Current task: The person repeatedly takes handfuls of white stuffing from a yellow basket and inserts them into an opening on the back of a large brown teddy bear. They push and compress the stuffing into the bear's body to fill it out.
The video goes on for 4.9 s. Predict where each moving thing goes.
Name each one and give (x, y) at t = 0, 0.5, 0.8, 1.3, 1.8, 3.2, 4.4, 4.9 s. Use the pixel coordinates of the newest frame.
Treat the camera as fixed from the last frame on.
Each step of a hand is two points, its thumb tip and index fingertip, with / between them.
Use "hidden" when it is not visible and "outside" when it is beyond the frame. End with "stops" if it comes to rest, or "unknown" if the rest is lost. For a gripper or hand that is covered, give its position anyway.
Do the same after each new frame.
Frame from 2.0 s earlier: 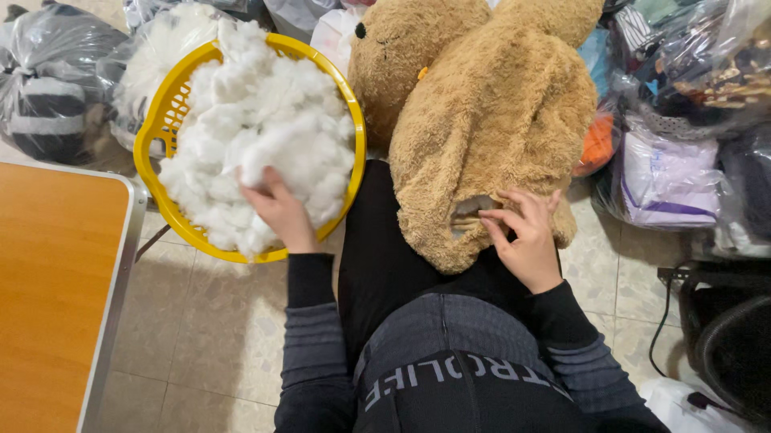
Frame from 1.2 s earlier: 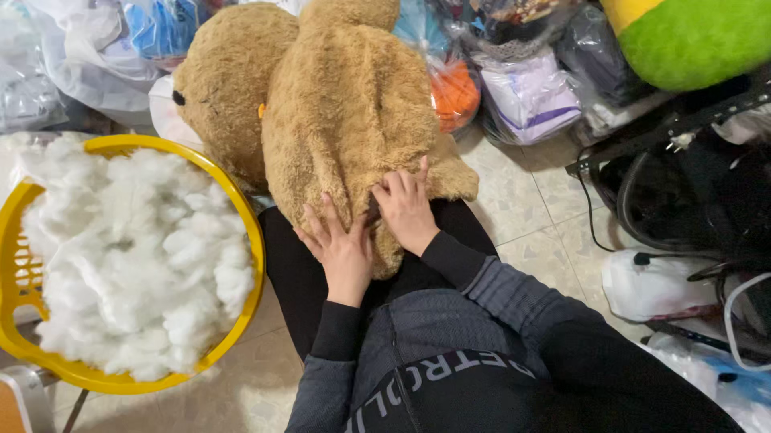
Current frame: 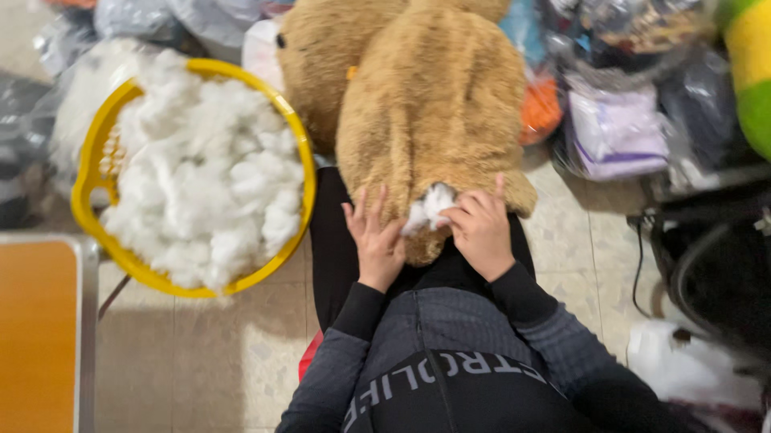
clump of white stuffing: (428, 210) (397, 228) (378, 227) (398, 238) (342, 234) hidden hidden hidden
left hand: (399, 232)/(404, 225) (396, 232)/(395, 217) (373, 232)/(365, 219) (407, 243)/(374, 203) (347, 230)/(341, 220) (412, 220)/(414, 215) (403, 205)/(396, 212) (400, 225)/(399, 224)
right hand: (448, 220)/(442, 218) (413, 233)/(415, 228) (409, 233)/(411, 207) (425, 220)/(420, 214) (377, 254)/(380, 220) (433, 207)/(435, 201) (442, 202)/(434, 197) (445, 225)/(430, 220)

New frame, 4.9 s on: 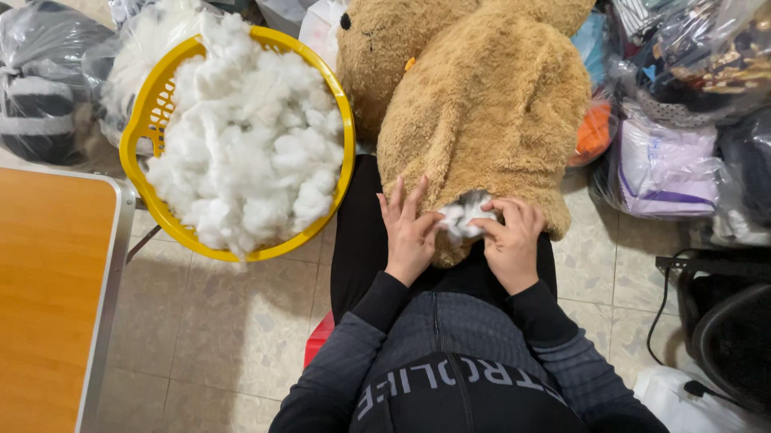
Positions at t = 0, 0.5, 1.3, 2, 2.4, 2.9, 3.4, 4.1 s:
clump of white stuffing: (464, 216) (462, 218) (405, 209) (296, 145) hidden hidden hidden hidden
left hand: (441, 223)/(440, 222) (448, 237)/(452, 204) (391, 219)/(403, 200) (342, 154)/(313, 125) (339, 161)/(309, 132) (277, 165)/(243, 146) (285, 166)/(266, 158) (283, 179)/(265, 162)
right hand: (488, 231)/(474, 223) (484, 236)/(468, 227) (449, 241)/(447, 228) (422, 241)/(415, 219) (358, 215)/(348, 181) (307, 189)/(294, 151) (309, 180)/(295, 147) (310, 203)/(302, 162)

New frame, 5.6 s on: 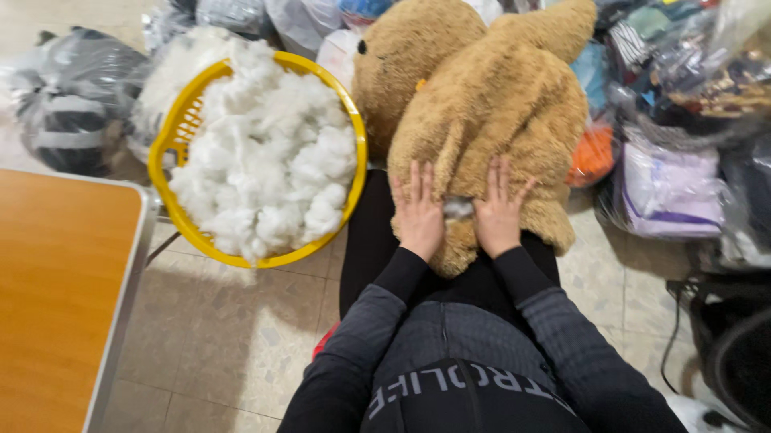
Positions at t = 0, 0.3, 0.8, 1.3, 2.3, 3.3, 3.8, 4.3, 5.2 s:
clump of white stuffing: (457, 208) (467, 216) (464, 221) (469, 220) (456, 213) (465, 221) (348, 193) (246, 181) hidden
left hand: (437, 213)/(434, 211) (447, 216)/(451, 211) (453, 228)/(455, 225) (453, 236)/(460, 232) (434, 207)/(429, 201) (438, 228)/(457, 207) (336, 213)/(332, 184) (261, 185)/(218, 181) (304, 177)/(279, 154)
right hand: (473, 205)/(481, 210) (485, 219)/(484, 216) (467, 232)/(467, 214) (484, 230)/(475, 226) (484, 232)/(475, 208) (449, 225)/(443, 206) (436, 222)/(439, 218) (316, 167)/(314, 138) (306, 186)/(300, 161)

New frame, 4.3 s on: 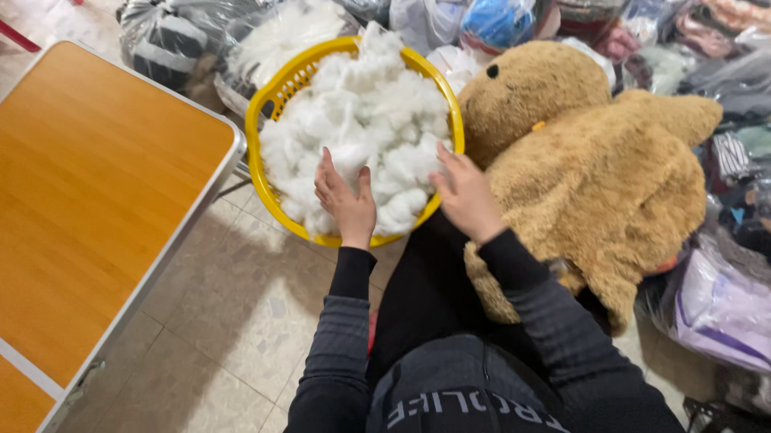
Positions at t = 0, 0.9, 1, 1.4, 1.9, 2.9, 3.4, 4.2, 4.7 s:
large brown teddy bear: (578, 180) (578, 180) (578, 180) (578, 180) (578, 180) (591, 182) (585, 178) (594, 178) (595, 175)
clump of white stuffing: hidden hidden hidden hidden hidden hidden (552, 264) (551, 275) (539, 280)
left hand: (365, 172)/(326, 154) (385, 174)/(371, 144) (384, 171)/(371, 143) (367, 159)/(360, 140) (515, 247)/(523, 230) (537, 254)/(557, 238) (534, 255)/(536, 250) (522, 275)/(525, 280) (529, 278)/(538, 265)
right hand: (432, 176)/(440, 148) (388, 184)/(390, 158) (385, 183)/(385, 158) (403, 203)/(405, 170) (529, 271)/(537, 252) (566, 252)/(578, 251) (565, 268)/(567, 273) (558, 288)/(567, 276) (537, 294)/(546, 293)

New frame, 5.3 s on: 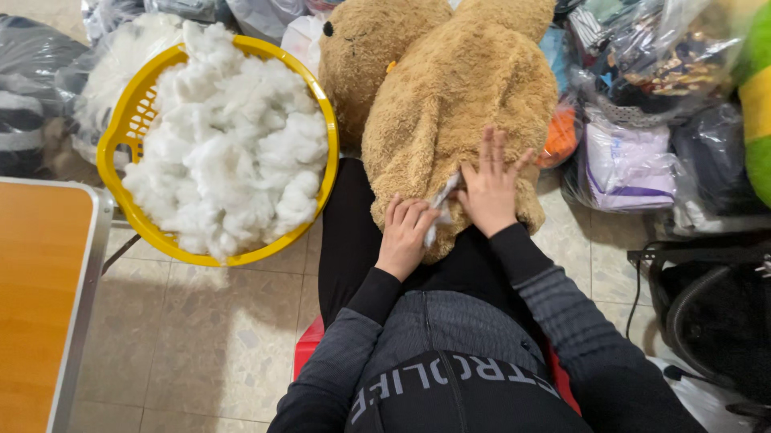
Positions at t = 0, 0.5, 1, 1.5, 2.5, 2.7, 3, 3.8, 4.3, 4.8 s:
clump of white stuffing: (438, 207) (443, 204) (446, 232) (389, 205) (254, 155) hidden hidden hidden hidden hidden
left hand: (426, 227)/(438, 211) (430, 230)/(439, 202) (434, 232)/(447, 213) (387, 205)/(384, 190) (291, 155)/(262, 135) (279, 170)/(259, 150) (276, 197)/(261, 177) (439, 200)/(447, 189) (441, 207)/(448, 185) (432, 203)/(443, 176)
right hand: (457, 191)/(469, 175) (468, 178)/(472, 190) (452, 239)/(456, 228) (439, 228)/(444, 205) (376, 225)/(372, 196) (322, 214)/(309, 183) (306, 208)/(289, 178) (447, 205)/(456, 192) (451, 190)/(455, 181) (455, 202)/(460, 178)

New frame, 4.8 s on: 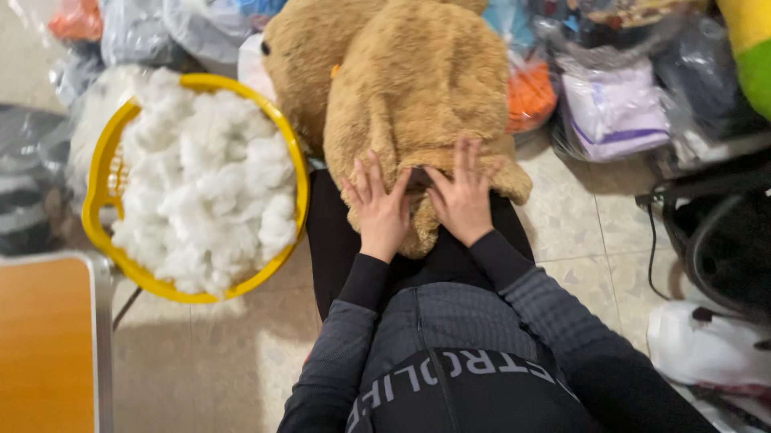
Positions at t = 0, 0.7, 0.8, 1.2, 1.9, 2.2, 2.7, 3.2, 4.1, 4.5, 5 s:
large brown teddy bear: (410, 94) (401, 81) (400, 78) (400, 79) (399, 82) (403, 83) (401, 82) (397, 82) (389, 98) (376, 110) (382, 101)
clump of white stuffing: hidden hidden hidden hidden (408, 207) (404, 211) (405, 207) (424, 191) (396, 198) (264, 213) hidden
left hand: (404, 197)/(408, 169) (398, 207)/(396, 180) (395, 209)/(394, 179) (394, 211)/(393, 182) (394, 214)/(393, 186) (393, 214)/(392, 186) (390, 211)/(391, 188) (403, 203)/(396, 180) (387, 206)/(383, 195) (267, 218)/(246, 214) (295, 216)/(248, 209)
right hand: (428, 191)/(427, 166) (422, 205)/(439, 206) (412, 206)/(420, 195) (418, 205)/(418, 203) (419, 209)/(417, 205) (411, 212)/(413, 206) (416, 207)/(414, 204) (439, 187)/(426, 178) (412, 208)/(401, 180) (374, 235)/(364, 208) (376, 240)/(363, 214)

